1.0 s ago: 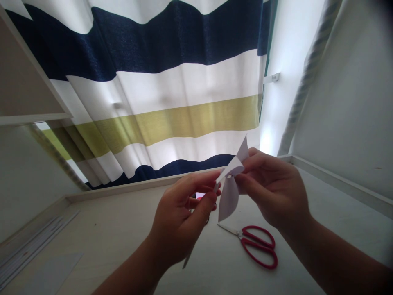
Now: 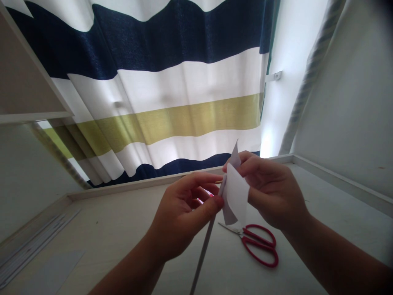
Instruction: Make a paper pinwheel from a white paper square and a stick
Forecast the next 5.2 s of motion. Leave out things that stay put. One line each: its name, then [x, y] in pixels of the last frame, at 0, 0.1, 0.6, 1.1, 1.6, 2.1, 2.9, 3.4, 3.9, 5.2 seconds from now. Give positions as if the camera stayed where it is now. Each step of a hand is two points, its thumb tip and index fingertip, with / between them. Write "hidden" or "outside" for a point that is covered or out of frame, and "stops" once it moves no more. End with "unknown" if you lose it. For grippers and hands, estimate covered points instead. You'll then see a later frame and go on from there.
white paper pinwheel on a stick: [231, 184] [231, 185] [230, 181] [224, 188] [218, 184] [219, 184] [219, 189] [226, 199] [232, 216] [210, 181]
left hand: [223, 202]/[224, 182] [223, 202]/[225, 182] [215, 199]/[227, 180] [222, 202]/[226, 186] [222, 203]/[227, 201] [222, 193]/[225, 184] [218, 194]/[224, 191] [225, 202]/[228, 202] [238, 224]/[241, 234] [209, 183]/[213, 185]
right hand: [232, 186]/[234, 183] [232, 186]/[233, 183] [235, 186]/[230, 181] [228, 191]/[230, 189] [227, 190]/[224, 186] [226, 190]/[222, 185] [227, 181]/[230, 191] [231, 173]/[232, 193] [232, 212]/[233, 214] [244, 159]/[231, 164]

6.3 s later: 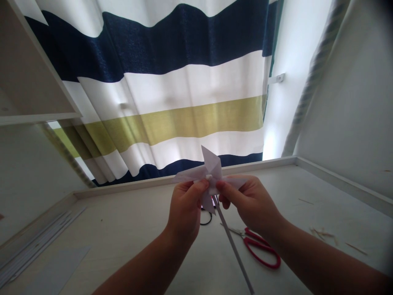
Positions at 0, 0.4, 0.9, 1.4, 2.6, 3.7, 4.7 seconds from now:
white paper pinwheel on a stick: [210, 178] [209, 178] [212, 178] [214, 177] [230, 172] [228, 175] [216, 179]
left hand: [208, 180]/[213, 186] [208, 180]/[216, 186] [213, 181]/[217, 178] [213, 179]/[218, 176] [224, 189]/[224, 184] [219, 183]/[220, 187] [211, 181]/[213, 176]
right hand: [218, 185]/[220, 203] [221, 184]/[224, 205] [209, 207]/[211, 206] [215, 195]/[219, 193] [228, 175]/[227, 179] [226, 179]/[226, 184] [215, 192]/[212, 189]

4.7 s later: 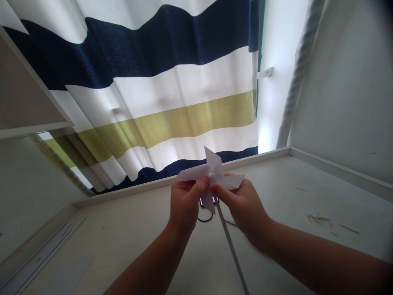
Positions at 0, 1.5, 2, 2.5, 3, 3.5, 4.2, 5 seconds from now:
white paper pinwheel on a stick: [211, 175] [225, 200] [232, 186] [226, 175] [231, 170] [242, 163] stops
left hand: [207, 178]/[209, 173] [223, 251]/[206, 195] [235, 235]/[211, 186] [229, 216]/[204, 185] [237, 235]/[223, 202] [209, 236]/[206, 224] [211, 241]/[208, 233] [212, 250]/[211, 243]
right hand: [211, 188]/[208, 185] [225, 260]/[223, 257] [226, 246]/[222, 240] [228, 248]/[223, 241] [230, 241]/[226, 233] [240, 222]/[235, 213] [239, 223]/[236, 215] [239, 221]/[235, 212]

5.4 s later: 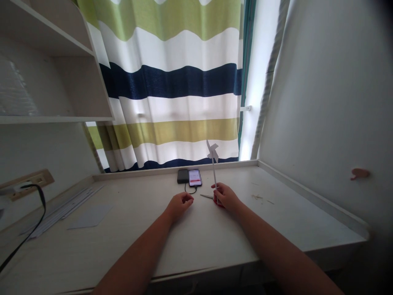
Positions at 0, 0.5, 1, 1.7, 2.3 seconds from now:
white paper pinwheel on a stick: [213, 155] [233, 153] [260, 171] [257, 170] [238, 164]
red-handled scissors: [209, 197] [209, 197] [209, 197] [209, 197] [196, 177]
left hand: [193, 201]/[193, 201] [195, 202]/[195, 203] [198, 207]/[199, 207] [197, 212]/[199, 210] [195, 213]/[198, 209]
right hand: [211, 191]/[210, 189] [249, 183]/[249, 180] [276, 191]/[278, 187] [277, 188]/[278, 187] [218, 197]/[218, 199]

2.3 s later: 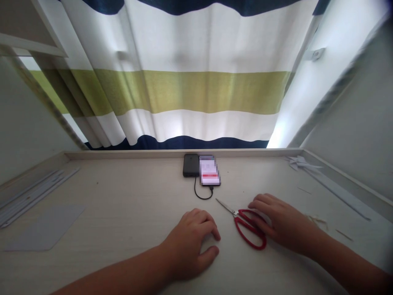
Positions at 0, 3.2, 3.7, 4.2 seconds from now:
white paper square: [44, 229] hidden [48, 224] [70, 220]

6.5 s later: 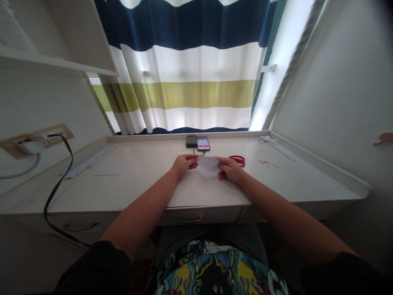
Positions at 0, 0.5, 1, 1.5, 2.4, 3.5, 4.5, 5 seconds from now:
right hand: [215, 165]/[212, 165] [218, 167]/[207, 157] [218, 171]/[204, 163] [213, 170]/[210, 167] [212, 172]/[214, 174] stops

